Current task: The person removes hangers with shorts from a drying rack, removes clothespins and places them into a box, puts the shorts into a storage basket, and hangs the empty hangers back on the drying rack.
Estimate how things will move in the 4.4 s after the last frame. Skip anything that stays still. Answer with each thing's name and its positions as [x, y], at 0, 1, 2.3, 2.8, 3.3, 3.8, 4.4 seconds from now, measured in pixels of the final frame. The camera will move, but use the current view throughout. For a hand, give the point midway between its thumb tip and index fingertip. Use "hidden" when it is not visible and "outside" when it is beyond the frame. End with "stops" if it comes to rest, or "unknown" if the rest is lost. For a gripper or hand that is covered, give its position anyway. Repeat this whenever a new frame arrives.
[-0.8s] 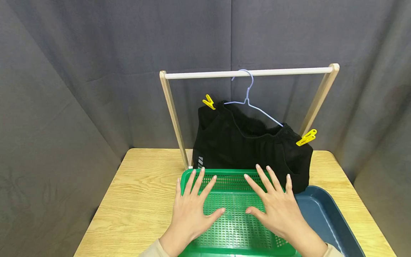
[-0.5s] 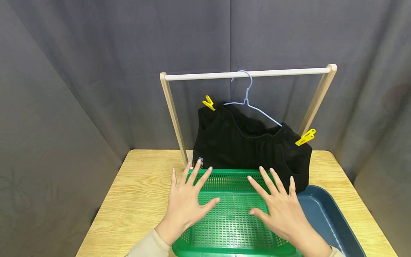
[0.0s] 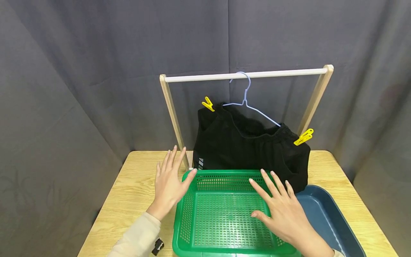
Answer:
yellow clothespin: [304, 137] [304, 137] [304, 137] [304, 137] [304, 137] [306, 131] [316, 120]
left hand: [193, 157] [177, 123] [179, 119] stops
right hand: [248, 193] [252, 189] [293, 156] [305, 147] [297, 142] [300, 137] [309, 129]

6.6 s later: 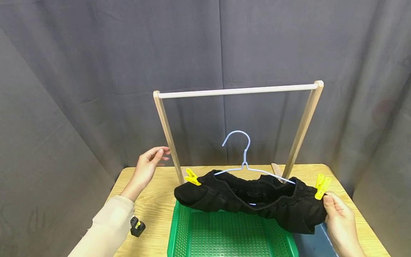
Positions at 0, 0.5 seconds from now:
left hand: [170, 149] [184, 170]

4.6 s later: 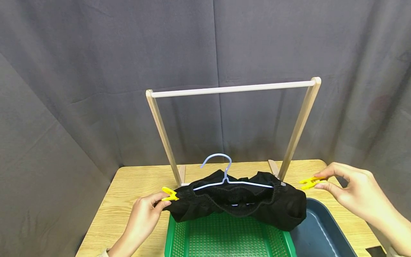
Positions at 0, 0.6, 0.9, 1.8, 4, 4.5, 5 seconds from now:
yellow clothespin: [311, 183] [320, 186] [323, 188] [317, 206] hidden [310, 233] [310, 233]
right hand: [311, 181] [316, 184] [318, 185] [308, 201] unknown

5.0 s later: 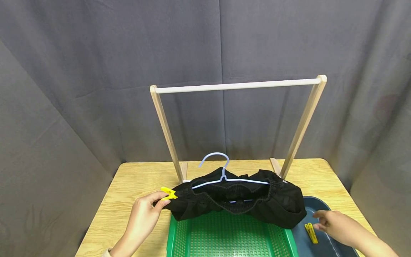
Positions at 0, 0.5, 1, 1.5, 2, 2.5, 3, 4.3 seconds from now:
black shorts: [236, 198] [236, 197] [235, 197] [236, 197] [236, 196] [240, 186] [241, 193] [238, 196]
right hand: [306, 218] [304, 217] [289, 214] [268, 213] [234, 213] [208, 206] [184, 200] [171, 187]

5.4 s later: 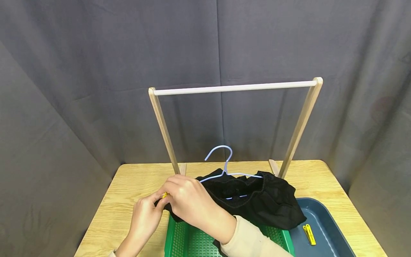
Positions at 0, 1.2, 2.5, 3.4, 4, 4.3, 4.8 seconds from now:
black shorts: [236, 198] [237, 193] [228, 196] stops
light blue hanger: [225, 173] [219, 171] [214, 169] stops
yellow clothespin: [166, 194] [199, 210] [276, 217] [309, 220] [312, 239] [309, 245] [296, 246]
right hand: [168, 190] [190, 206] [268, 216] [298, 222] [300, 233] [298, 238] [296, 236]

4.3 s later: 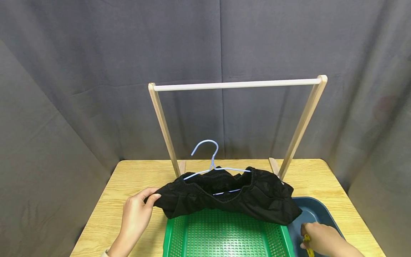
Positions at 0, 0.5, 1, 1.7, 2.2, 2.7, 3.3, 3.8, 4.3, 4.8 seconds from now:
yellow clothespin: [308, 245] [295, 246] stops
left hand: [164, 188] [164, 188] [164, 188] [165, 186] [165, 186] [165, 186] [164, 186] [163, 182] [170, 175] [179, 173]
right hand: [297, 237] [295, 235] [297, 225] [298, 198] [286, 181] [263, 170] [255, 172] stops

